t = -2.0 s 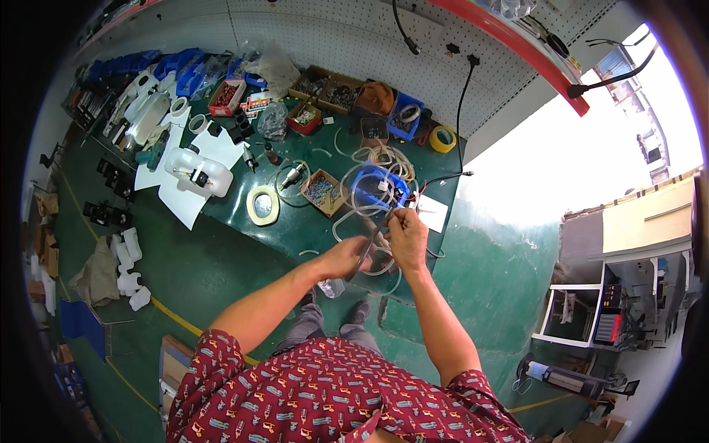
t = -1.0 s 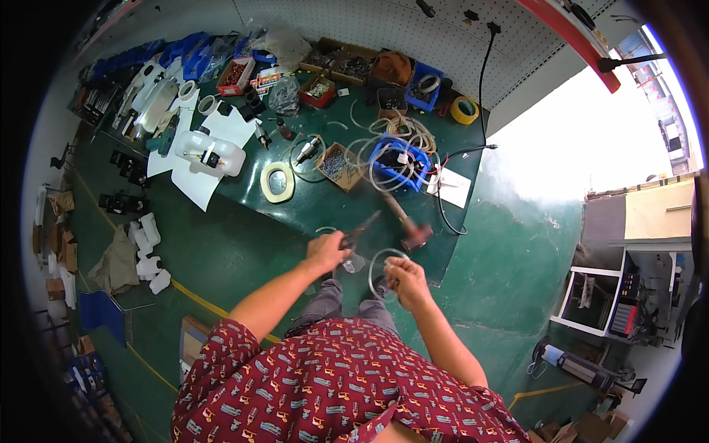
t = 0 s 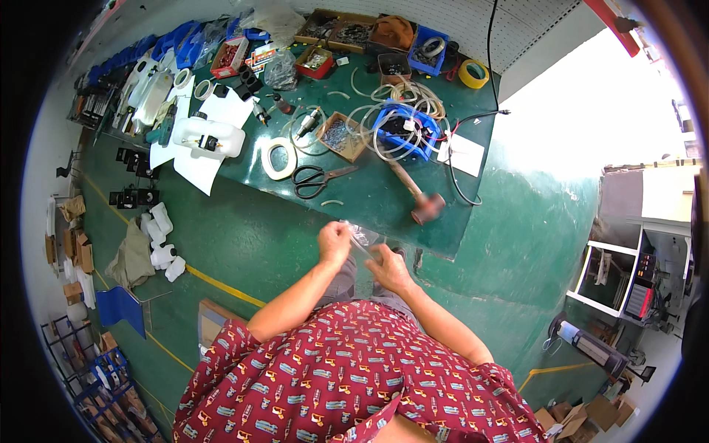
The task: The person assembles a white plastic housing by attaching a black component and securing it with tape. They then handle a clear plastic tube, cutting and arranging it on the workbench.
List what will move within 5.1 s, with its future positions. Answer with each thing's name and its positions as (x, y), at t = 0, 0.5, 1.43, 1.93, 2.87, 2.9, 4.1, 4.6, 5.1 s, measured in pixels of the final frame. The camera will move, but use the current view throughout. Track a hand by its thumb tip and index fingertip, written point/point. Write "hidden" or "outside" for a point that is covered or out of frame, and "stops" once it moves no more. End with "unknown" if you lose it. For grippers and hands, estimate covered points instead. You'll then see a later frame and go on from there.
black-handled scissors: (319, 178) (319, 178) (319, 178) (320, 178) (397, 197) (397, 194) (404, 147) (368, 108) (355, 102)
clear plastic tube: (360, 246) (384, 250) (421, 246) (449, 275) (401, 173) (401, 173) (427, 147) (479, 170) (505, 149)
left hand: (349, 227)/(349, 231) (338, 212)/(335, 218) (335, 213)/(336, 222) (318, 191)/(314, 184) (389, 235)/(401, 210) (390, 231)/(401, 206) (409, 131)/(416, 143) (387, 111)/(382, 107) (375, 102)/(373, 106)
right hand: (370, 262)/(372, 252) (419, 282)/(418, 282) (455, 259)/(455, 260) (468, 258)/(466, 262) (430, 170)/(433, 170) (427, 170)/(430, 170) (470, 110)/(463, 114) (554, 173)/(549, 172) (572, 165)/(568, 166)

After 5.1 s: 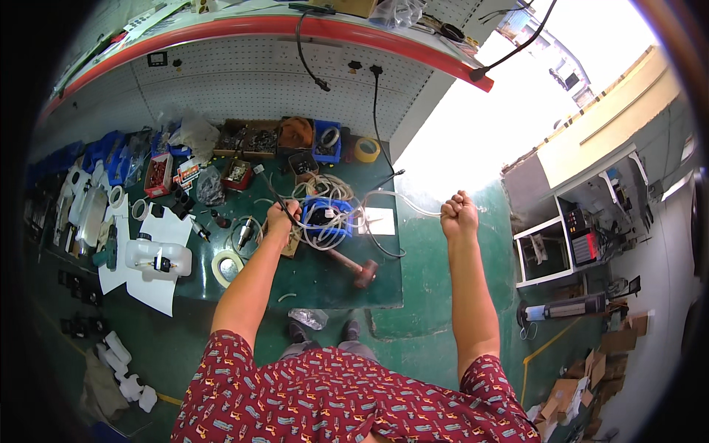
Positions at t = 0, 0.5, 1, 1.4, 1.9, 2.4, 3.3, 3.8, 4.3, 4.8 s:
black-handled scissors: (281, 205) (309, 224) (332, 226) (298, 214) (296, 176) (347, 241) (366, 244) (350, 245) (320, 247) (284, 160)
clear plastic tube: (410, 204) (387, 172) (369, 180) (412, 198) (456, 241) (414, 229) (386, 229) (397, 230) (427, 217) (450, 287)
cut length of clear plastic tube: hidden hidden hidden hidden hidden (385, 253) (381, 256) (380, 262) (343, 261) (264, 162)
left hand: (297, 200)/(297, 204) (327, 238)/(317, 244) (321, 211)/(339, 216) (293, 197)/(295, 202) (310, 168)/(312, 170) (353, 227)/(370, 245) (380, 248)/(376, 257) (355, 239)/(367, 243) (338, 255)/(334, 267) (294, 175)/(277, 159)
right hand: (464, 191)/(462, 194) (438, 138)/(434, 141) (434, 156)/(430, 159) (475, 196)/(472, 198) (493, 215)/(490, 218) (483, 217)/(478, 216) (460, 201)/(455, 199) (461, 211)/(455, 210) (489, 216)/(485, 217) (493, 259)/(490, 263)

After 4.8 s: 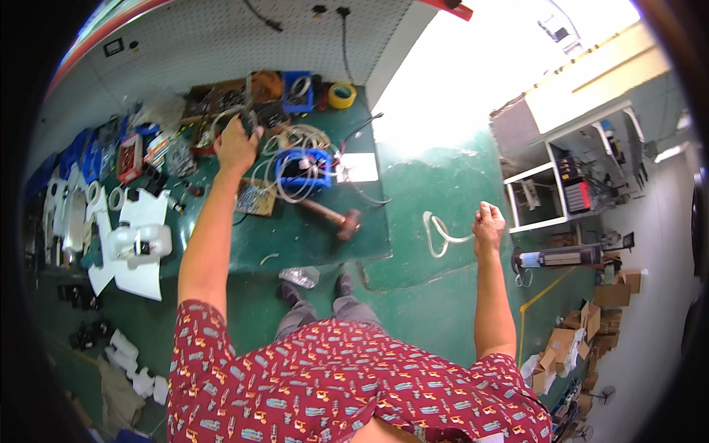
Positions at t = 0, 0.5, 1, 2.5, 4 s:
black-handled scissors: (248, 116) (266, 184) (261, 242) (258, 251) (255, 250)
clear plastic tube: (439, 233) (390, 289) (358, 285) (341, 272) (388, 260)
cut length of clear plastic tube: (227, 122) (260, 155) stops
left hand: (259, 130)/(240, 117) (277, 181)/(265, 183) (254, 260)/(244, 241) (282, 262)/(281, 271) (254, 265)/(243, 257)
right hand: (483, 202)/(480, 206) (395, 261)/(395, 264) (367, 272)/(363, 272) (373, 273)/(372, 275) (385, 241)/(385, 246)

